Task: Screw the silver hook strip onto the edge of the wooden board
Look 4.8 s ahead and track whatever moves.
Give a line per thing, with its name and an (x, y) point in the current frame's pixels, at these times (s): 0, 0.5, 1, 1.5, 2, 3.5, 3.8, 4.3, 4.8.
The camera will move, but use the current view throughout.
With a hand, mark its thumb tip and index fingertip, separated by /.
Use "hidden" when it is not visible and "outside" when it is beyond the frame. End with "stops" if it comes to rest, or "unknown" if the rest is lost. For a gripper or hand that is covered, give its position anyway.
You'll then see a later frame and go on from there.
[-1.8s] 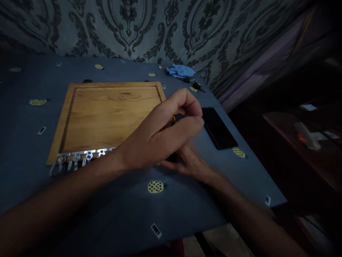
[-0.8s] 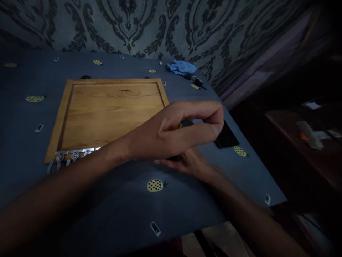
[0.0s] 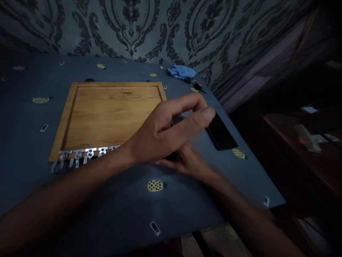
yellow and black screwdriver: (176, 120) (152, 131) (155, 108) (160, 112) (169, 114) (165, 113) (167, 114) (168, 116) (175, 116)
left hand: (214, 105)/(201, 130) (193, 69)/(184, 98) (190, 87)/(182, 114) (192, 98)/(187, 120) (197, 111)/(202, 119) (190, 113)/(197, 122) (191, 115)/(199, 123) (220, 97)/(189, 120) (227, 98)/(207, 132)

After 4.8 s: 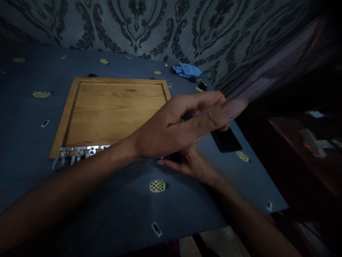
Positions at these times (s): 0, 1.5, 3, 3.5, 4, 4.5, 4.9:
yellow and black screwdriver: (187, 117) (176, 112) (169, 96) (177, 113) (189, 118) (199, 118) (201, 118)
left hand: (251, 100)/(223, 135) (227, 88)/(194, 124) unknown

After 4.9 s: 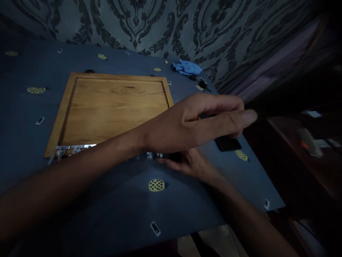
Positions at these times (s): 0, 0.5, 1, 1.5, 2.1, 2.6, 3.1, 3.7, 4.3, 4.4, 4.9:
yellow and black screwdriver: (204, 116) (162, 94) (177, 112) (185, 114) (202, 117) (158, 133) (170, 105) (177, 113) (191, 113) (190, 115) (177, 104)
right hand: (158, 158)/(158, 148) (158, 160)/(155, 140) (158, 160)/(156, 146) (157, 159)/(155, 141) (159, 160)/(159, 150) (157, 162)/(154, 140) (157, 160)/(155, 143) stops

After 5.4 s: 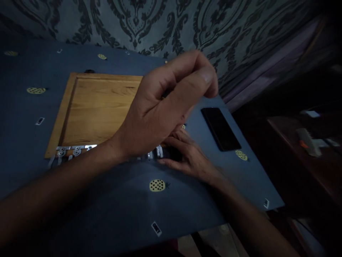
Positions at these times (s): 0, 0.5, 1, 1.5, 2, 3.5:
yellow and black screwdriver: (166, 94) (170, 101) (171, 107) (179, 107) (177, 99) (177, 101)
left hand: (215, 61)/(213, 99) (220, 76)/(207, 109) (227, 88)/(208, 114) (223, 105)/(216, 124) (223, 94)/(224, 119) (223, 99)/(230, 120)

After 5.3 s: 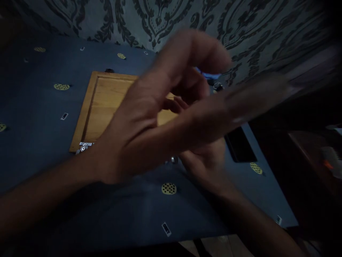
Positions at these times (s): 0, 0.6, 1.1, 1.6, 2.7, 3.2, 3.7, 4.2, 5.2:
yellow and black screwdriver: hidden (188, 134) (186, 137) hidden (180, 132) (177, 133) (176, 134) (176, 131) (175, 130)
right hand: (165, 135)/(161, 115) (174, 138)/(167, 136) (170, 142)/(164, 137) (166, 145)/(163, 151) (149, 164)/(152, 147) (149, 164)/(152, 145) (149, 165)/(151, 144) (150, 165)/(153, 147) (150, 166)/(153, 149)

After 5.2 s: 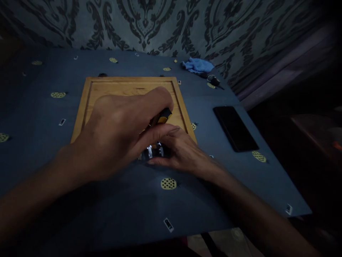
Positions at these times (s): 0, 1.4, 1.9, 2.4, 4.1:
yellow and black screwdriver: (159, 119) (155, 110) (151, 107) (143, 109) (152, 114)
left hand: (175, 123)/(164, 119) (165, 117)/(159, 112) (159, 112)/(153, 109) (158, 114)/(155, 111) (155, 119)/(150, 122)
right hand: (147, 162)/(149, 145) (147, 160)/(150, 144) (147, 162)/(149, 144) (147, 162)/(147, 141) (145, 161)/(140, 141)

